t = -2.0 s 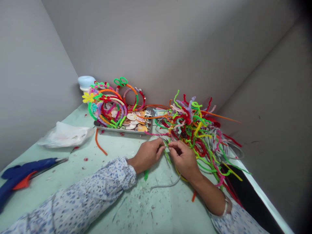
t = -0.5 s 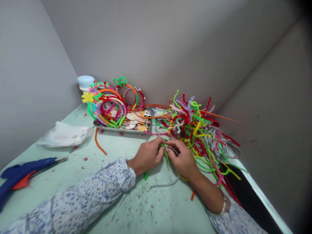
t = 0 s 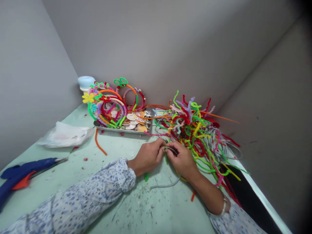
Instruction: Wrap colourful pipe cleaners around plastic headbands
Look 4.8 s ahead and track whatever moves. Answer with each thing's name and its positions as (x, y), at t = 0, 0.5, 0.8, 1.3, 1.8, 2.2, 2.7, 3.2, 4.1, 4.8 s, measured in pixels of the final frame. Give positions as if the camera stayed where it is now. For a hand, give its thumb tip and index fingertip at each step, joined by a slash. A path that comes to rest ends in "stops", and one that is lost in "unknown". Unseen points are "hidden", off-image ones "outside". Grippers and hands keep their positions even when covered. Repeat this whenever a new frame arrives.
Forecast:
grey plastic headband: (175, 153) (176, 152) (176, 153) (177, 153) (181, 159) (181, 161) (182, 164) (181, 161) stops
right hand: (168, 150)/(165, 147) (170, 148)/(167, 147) (170, 150)/(166, 146) (169, 150)/(167, 143) (172, 144)/(166, 139) (171, 144)/(171, 142) (172, 145)/(177, 148) (171, 148)/(175, 153) (174, 145)/(172, 142) (168, 148)/(168, 149)

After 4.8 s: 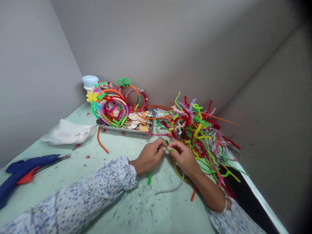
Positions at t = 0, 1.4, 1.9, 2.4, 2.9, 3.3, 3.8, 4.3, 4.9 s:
grey plastic headband: (181, 161) (177, 155) (176, 155) (176, 154) (179, 159) (181, 158) stops

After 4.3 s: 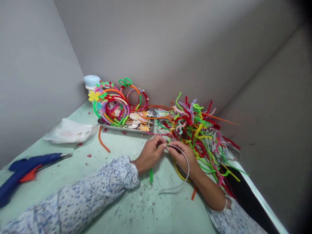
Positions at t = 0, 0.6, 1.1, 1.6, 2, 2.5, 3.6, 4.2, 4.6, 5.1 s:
grey plastic headband: (186, 157) (185, 157) (183, 157) (184, 157) (183, 159) (182, 161) stops
left hand: (166, 145)/(167, 146) (167, 146)/(166, 148) (167, 148)/(165, 149) (167, 146)/(164, 147) (167, 146)/(165, 147) (166, 148)/(166, 149) (168, 149)/(168, 153) (165, 148)/(165, 153) (165, 148)/(165, 152) (165, 148)/(166, 151)
right hand: (168, 148)/(167, 146) (171, 148)/(167, 147) (172, 150)/(167, 148) (172, 146)/(172, 140) (177, 142)/(172, 150) (171, 146)/(168, 148) (171, 147)/(170, 152) (169, 148)/(168, 152) stops

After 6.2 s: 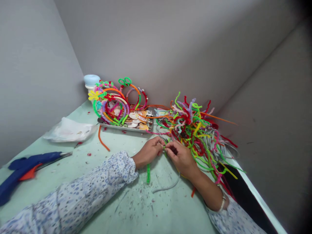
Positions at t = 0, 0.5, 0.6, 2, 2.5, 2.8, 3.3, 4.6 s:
left hand: (163, 147)/(165, 146) (164, 147)/(165, 145) (164, 147)/(165, 146) (167, 146)/(166, 147) (166, 145)/(165, 149) (166, 144)/(166, 148) (169, 148)/(168, 152) (168, 147)/(170, 150)
right hand: (168, 149)/(166, 149) (168, 150)/(165, 148) (168, 150)/(164, 148) (168, 150)/(166, 145) (170, 147)/(168, 143) (173, 142)/(168, 139) (171, 143)/(171, 142) (172, 147)/(174, 148)

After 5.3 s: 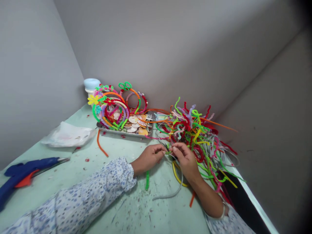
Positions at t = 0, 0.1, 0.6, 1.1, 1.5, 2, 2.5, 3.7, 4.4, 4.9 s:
right hand: (175, 148)/(173, 147) (172, 149)/(171, 150) (169, 151)/(168, 154) (168, 153)/(168, 155) (168, 154)/(165, 151) (169, 156)/(164, 151) (169, 157)/(165, 153) (170, 155)/(167, 153) (169, 156)/(164, 152) (168, 157)/(163, 151)

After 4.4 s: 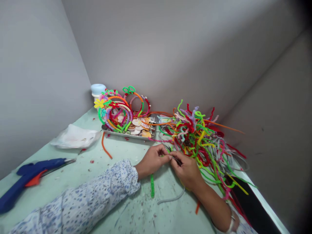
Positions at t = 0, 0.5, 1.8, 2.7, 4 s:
grey plastic headband: (181, 167) (182, 168) (184, 173) (184, 171) (183, 168)
right hand: (173, 159)/(168, 155) (172, 160)/(166, 154) (171, 153)/(176, 156) (175, 153)/(179, 157) (173, 154)/(170, 151)

